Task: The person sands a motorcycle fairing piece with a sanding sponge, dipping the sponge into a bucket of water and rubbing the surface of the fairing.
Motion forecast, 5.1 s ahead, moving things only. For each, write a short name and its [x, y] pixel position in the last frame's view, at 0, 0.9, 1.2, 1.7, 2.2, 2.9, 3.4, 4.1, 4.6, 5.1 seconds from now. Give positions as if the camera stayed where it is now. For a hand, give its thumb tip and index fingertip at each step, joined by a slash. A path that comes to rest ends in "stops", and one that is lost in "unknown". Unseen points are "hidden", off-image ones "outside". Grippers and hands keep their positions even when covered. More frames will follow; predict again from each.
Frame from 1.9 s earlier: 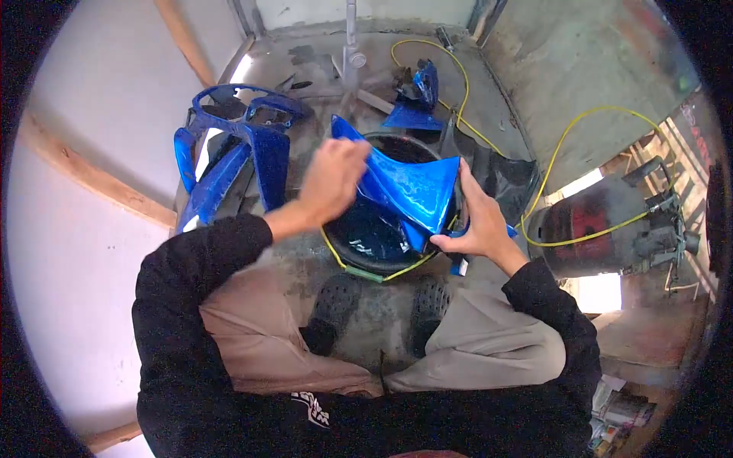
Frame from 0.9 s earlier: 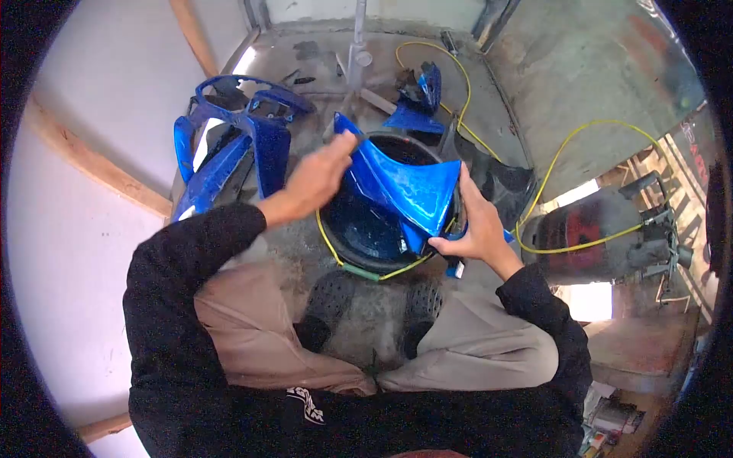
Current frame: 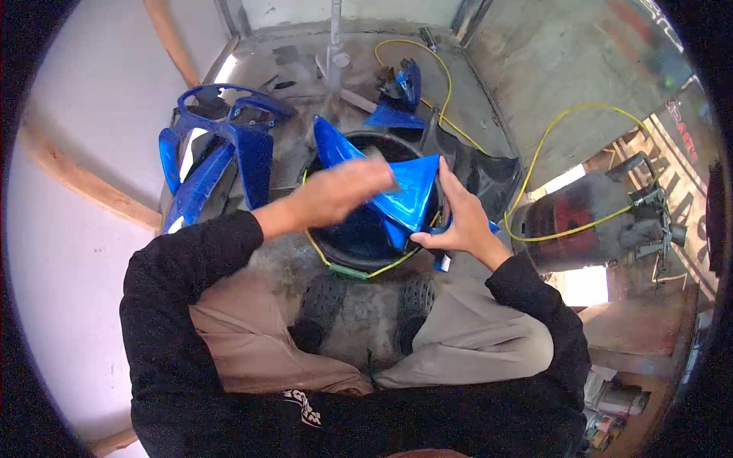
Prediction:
glossy blue motorcycle fairing piece: [401, 192] [403, 178] [403, 173] [399, 194] [384, 217] [392, 194] [389, 187] [388, 190] [394, 185] [388, 203]
gray-green sanding sponge: [380, 166] [429, 174] [444, 207] [400, 131] [433, 153] [460, 146] [414, 167] [409, 169] [442, 116] [407, 162]
left hand: [365, 193]/[390, 176] [405, 199]/[434, 185] [416, 212]/[445, 200] [402, 101]/[402, 108] [412, 161]/[414, 132] [371, 179]/[381, 169] [379, 162]/[392, 154] [377, 169]/[389, 159] [378, 170]/[393, 158] [379, 178]/[392, 163]

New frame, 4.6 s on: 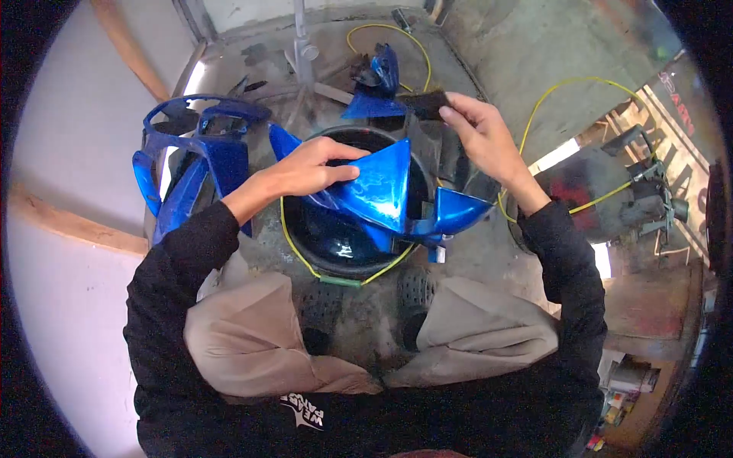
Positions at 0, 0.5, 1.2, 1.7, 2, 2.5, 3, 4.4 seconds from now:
glossy blue motorcycle fairing piece: [378, 189] [372, 210] [366, 218] [373, 203] [379, 202] [380, 205] [387, 213] [385, 207]
gray-green sanding sponge: [425, 105] [389, 163] [361, 118] [367, 156] [370, 154] [374, 166] [398, 202] [388, 175]
left hand: [358, 174]/[374, 157] [360, 183]/[373, 164] [367, 118]/[364, 109] [360, 166]/[356, 154] [367, 165]/[363, 151] [357, 167]/[372, 143] [364, 208]/[411, 187] [365, 184]/[394, 171]
right hand: [443, 112]/[429, 95] [407, 155]/[393, 145] [401, 264]/[397, 212] [429, 215]/[424, 200] [437, 201]/[434, 188] [405, 241]/[411, 166] [411, 241]/[410, 171] [410, 239]/[406, 178]

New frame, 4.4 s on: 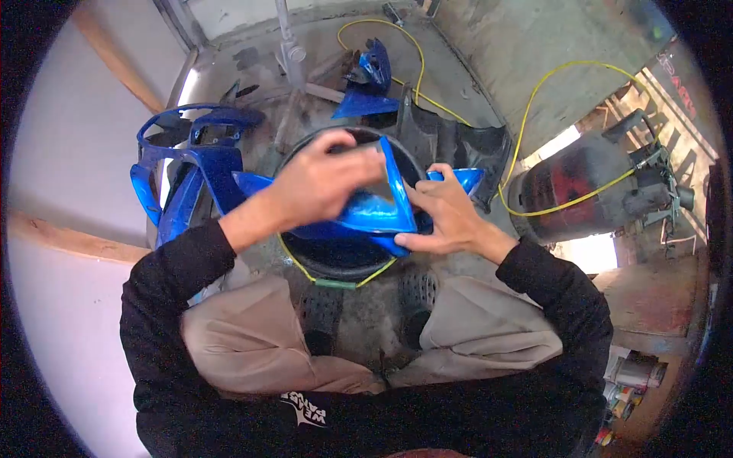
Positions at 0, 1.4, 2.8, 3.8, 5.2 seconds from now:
glossy blue motorcycle fairing piece: [372, 210] [382, 169] [382, 223] [375, 202] [378, 171]
gray-green sanding sponge: [372, 177] [393, 208] [390, 200] [375, 166] [402, 222]
left hand: [349, 187]/[378, 173] [368, 212]/[401, 206] [363, 202]/[394, 191] [353, 174]/[382, 157] [374, 217]/[403, 210]
right hand: [400, 241]/[393, 179] [400, 243]/[397, 179] [396, 243]/[402, 184] [400, 237]/[425, 217] [400, 239]/[425, 218]

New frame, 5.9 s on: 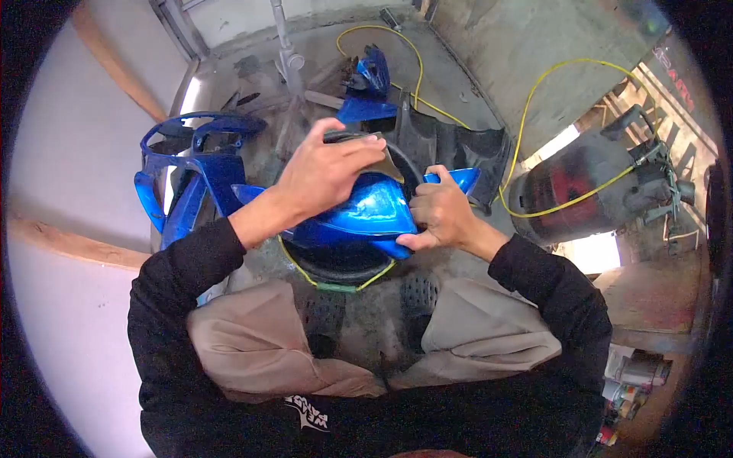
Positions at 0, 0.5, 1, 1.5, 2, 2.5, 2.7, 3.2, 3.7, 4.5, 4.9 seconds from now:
glossy blue motorcycle fairing piece: [369, 208] [365, 206] [385, 239] [370, 211] [369, 177] [387, 223] [369, 206] [387, 224] [373, 170] [385, 220] [384, 222]
gray-green sanding sponge: [378, 160] [337, 106] [391, 213] [380, 153] [400, 227] [392, 193] [375, 146] [397, 194] [408, 218] [400, 180] [399, 186]
left hand: [353, 170]/[381, 149] [328, 113]/[335, 100] [368, 217]/[394, 206] [368, 169]/[372, 158] [381, 236]/[392, 226] [381, 214]/[389, 201] [363, 162]/[368, 151] [380, 212]/[395, 199] [391, 239]/[406, 228] [385, 202]/[397, 188] [384, 203]/[399, 188]

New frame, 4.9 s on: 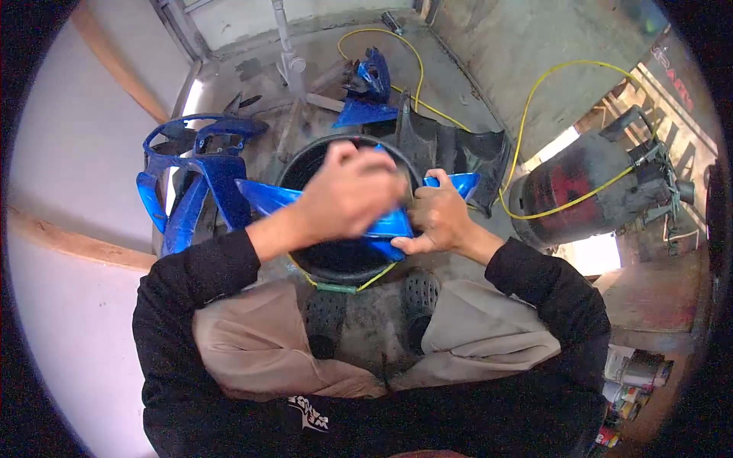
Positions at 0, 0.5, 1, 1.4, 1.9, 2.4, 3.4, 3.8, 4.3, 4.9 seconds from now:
glossy blue motorcycle fairing piece: [384, 222] [362, 205] [367, 177] [368, 218] [356, 206] [359, 203] [391, 158] stops
gray-green sanding sponge: [399, 187] [346, 122] [386, 212] [385, 177] [330, 141] [312, 172] [338, 214] stops
left hand: [384, 203]/[398, 188] [345, 130]/[344, 129] [372, 229]/[381, 209] [364, 195]/[376, 186] [324, 120]/[332, 127] [311, 167]/[318, 157] [323, 220]/[336, 218] [328, 203]/[341, 200] [324, 217]/[338, 213] [328, 212]/[335, 205]
right hand: [393, 244]/[419, 221] [395, 244]/[420, 223] [392, 245]/[419, 224] [393, 245]/[420, 224] [394, 244]/[421, 224] [394, 238]/[423, 218] [438, 167]/[452, 172] [433, 174]/[454, 179] [434, 175]/[455, 179] [431, 182]/[457, 186]

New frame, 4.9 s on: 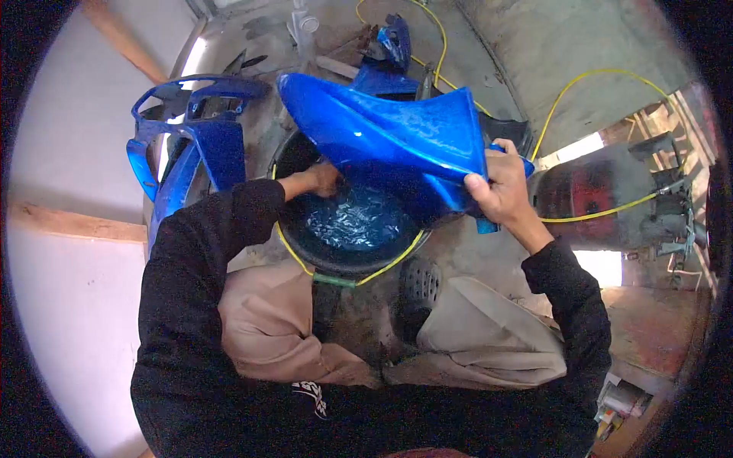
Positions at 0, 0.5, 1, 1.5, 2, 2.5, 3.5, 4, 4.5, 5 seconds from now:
glossy blue motorcycle fairing piece: [407, 143] [396, 156] [400, 159] [390, 170] [383, 165] [393, 148] [406, 146] [397, 151] [388, 169] [386, 164]
gray-green sanding sponge: [340, 187] [335, 211] [328, 150] [429, 116] [329, 115] [308, 199] [339, 213] [317, 213] [420, 126] [332, 116]
left hand: [331, 189]/[339, 180] [330, 212]/[342, 207] [326, 159]/[346, 154] [424, 106]/[445, 106] [328, 110]/[346, 107] [299, 197]/[316, 200] [334, 208]/[343, 203] [316, 215]/[332, 217] [405, 121]/[428, 115] [323, 106]/[347, 104]
right hand: [458, 180]/[484, 186] [446, 190]/[472, 193] [433, 193]/[461, 196] [423, 208]/[455, 197] [423, 208]/[456, 198] [439, 187]/[469, 183] [454, 177]/[481, 183] [441, 184]/[467, 185] [423, 207]/[454, 197] [422, 211]/[455, 202]

